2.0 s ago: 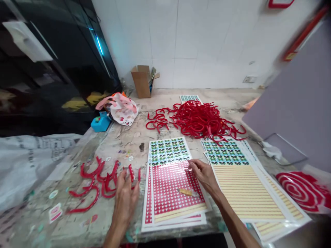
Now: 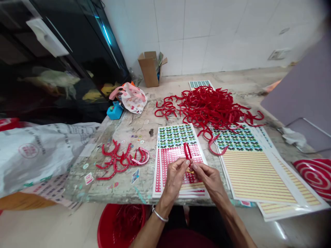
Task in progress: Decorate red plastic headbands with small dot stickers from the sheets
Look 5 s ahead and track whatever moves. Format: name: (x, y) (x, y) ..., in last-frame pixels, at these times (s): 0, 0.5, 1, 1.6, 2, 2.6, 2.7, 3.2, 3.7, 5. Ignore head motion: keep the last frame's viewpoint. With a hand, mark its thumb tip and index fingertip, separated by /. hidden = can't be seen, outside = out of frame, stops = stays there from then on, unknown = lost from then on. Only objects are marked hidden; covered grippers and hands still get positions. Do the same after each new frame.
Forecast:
red plastic headband: (187, 149) (187, 154) (191, 158) (162, 158) (156, 161) (161, 157) (163, 156) stops
small yellow craft knife: (191, 171) (191, 171) (191, 171) (190, 173) (207, 170) (186, 180) (176, 184) (166, 180) hidden hidden
left hand: (190, 161)/(195, 162) (191, 171)/(194, 169) (181, 171)/(183, 175) (160, 170)/(162, 171) (156, 175)/(158, 172) (157, 170)/(160, 170) (159, 169)/(162, 169) (161, 169)/(164, 171) stops
right hand: (195, 167)/(191, 166) (196, 163)/(194, 162) (197, 161)/(196, 165) (191, 175)/(191, 174) (205, 173)/(207, 173) (190, 181)/(187, 179) (180, 183)/(176, 185) (167, 182)/(164, 181) (163, 181)/(164, 182) (212, 160)/(207, 159)

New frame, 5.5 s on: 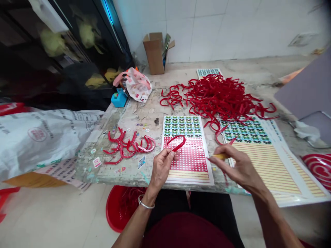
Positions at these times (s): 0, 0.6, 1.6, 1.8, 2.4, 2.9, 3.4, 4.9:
red plastic headband: (178, 141) (191, 141) (191, 149) (193, 151) (194, 151) (195, 152) (196, 156) (192, 157)
small yellow craft knife: (219, 157) (208, 156) (200, 167) stops
red dotted sticker strip: (224, 172) (195, 158) (211, 148) (204, 146) (200, 149) stops
left hand: (175, 153)/(177, 154) (185, 153)/(189, 154) (190, 160)/(191, 162) (193, 163)/(196, 164) (194, 163)/(197, 163) (194, 164)/(197, 164) (195, 163)/(198, 168) (192, 167)/(196, 171)
right hand: (213, 159)/(216, 158) (198, 160)/(205, 156) (206, 156)/(207, 159) (200, 155)/(201, 158) (198, 155)/(199, 158) (197, 156)/(200, 159) (197, 156)/(199, 160) (198, 155)/(197, 152)

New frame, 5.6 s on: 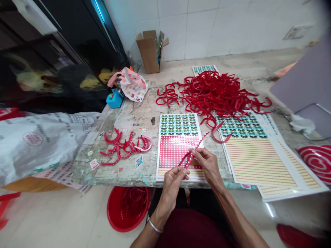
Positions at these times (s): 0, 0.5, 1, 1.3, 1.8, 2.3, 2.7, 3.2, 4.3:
red plastic headband: (186, 158) (189, 156) (184, 161) (182, 164) (181, 168) (178, 179) (181, 167) (182, 178) (192, 194)
red dotted sticker strip: (197, 147) (196, 154) (189, 151) (188, 152) (183, 162) (179, 179) (182, 167) (182, 177) (192, 191)
left hand: (186, 170)/(189, 173) (193, 164)/(197, 174) (189, 170)/(194, 176) (186, 174)/(192, 179) (184, 177)/(188, 186) (180, 174)/(185, 180) (179, 181)/(185, 181) (180, 191)/(188, 185) (185, 208)/(191, 220)
right hand: (194, 152)/(194, 153) (191, 160)/(191, 161) (187, 159)/(187, 157) (187, 160)/(186, 161) (181, 170)/(181, 166) (180, 169)/(178, 169) (180, 175)/(179, 158) (179, 187)/(177, 166) (185, 200)/(182, 177)

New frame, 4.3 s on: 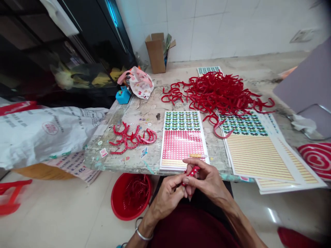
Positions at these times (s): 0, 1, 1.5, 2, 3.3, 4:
red plastic headband: (192, 173) (169, 165) (137, 143) (143, 145) stops
red plastic headband: (220, 135) (220, 135) (220, 135) (217, 126) (166, 137) (163, 146)
small yellow craft knife: (197, 156) (197, 156) (197, 156) (197, 156) (192, 154) (168, 156)
red dotted sticker strip: (192, 173) (170, 165) hidden hidden hidden hidden
left hand: (186, 186)/(191, 195) (168, 177)/(173, 182) (144, 152)/(146, 143) (168, 145)/(171, 138) (164, 147)/(165, 147) (160, 155)/(162, 155)
right hand: (186, 180)/(184, 162) (170, 153)/(166, 160) (152, 154)/(152, 159) (218, 132)/(216, 133) (193, 156)/(191, 153) (171, 155)/(169, 156)

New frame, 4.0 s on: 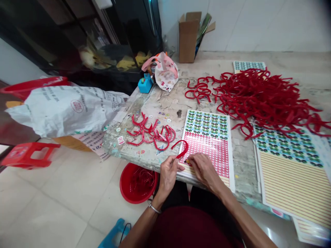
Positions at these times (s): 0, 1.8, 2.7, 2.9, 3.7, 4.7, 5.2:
red plastic headband: (183, 147) (184, 146) (208, 127) (209, 128) (204, 139) (205, 149) (206, 149)
small yellow craft knife: (188, 161) hidden (233, 157) (224, 157) hidden (220, 176) (220, 176)
left hand: (179, 159)/(181, 159) (183, 159)/(184, 160) (206, 144)/(209, 145) (208, 145)/(212, 145) (204, 153)/(207, 154) (209, 159)/(211, 163) (211, 159)/(212, 164)

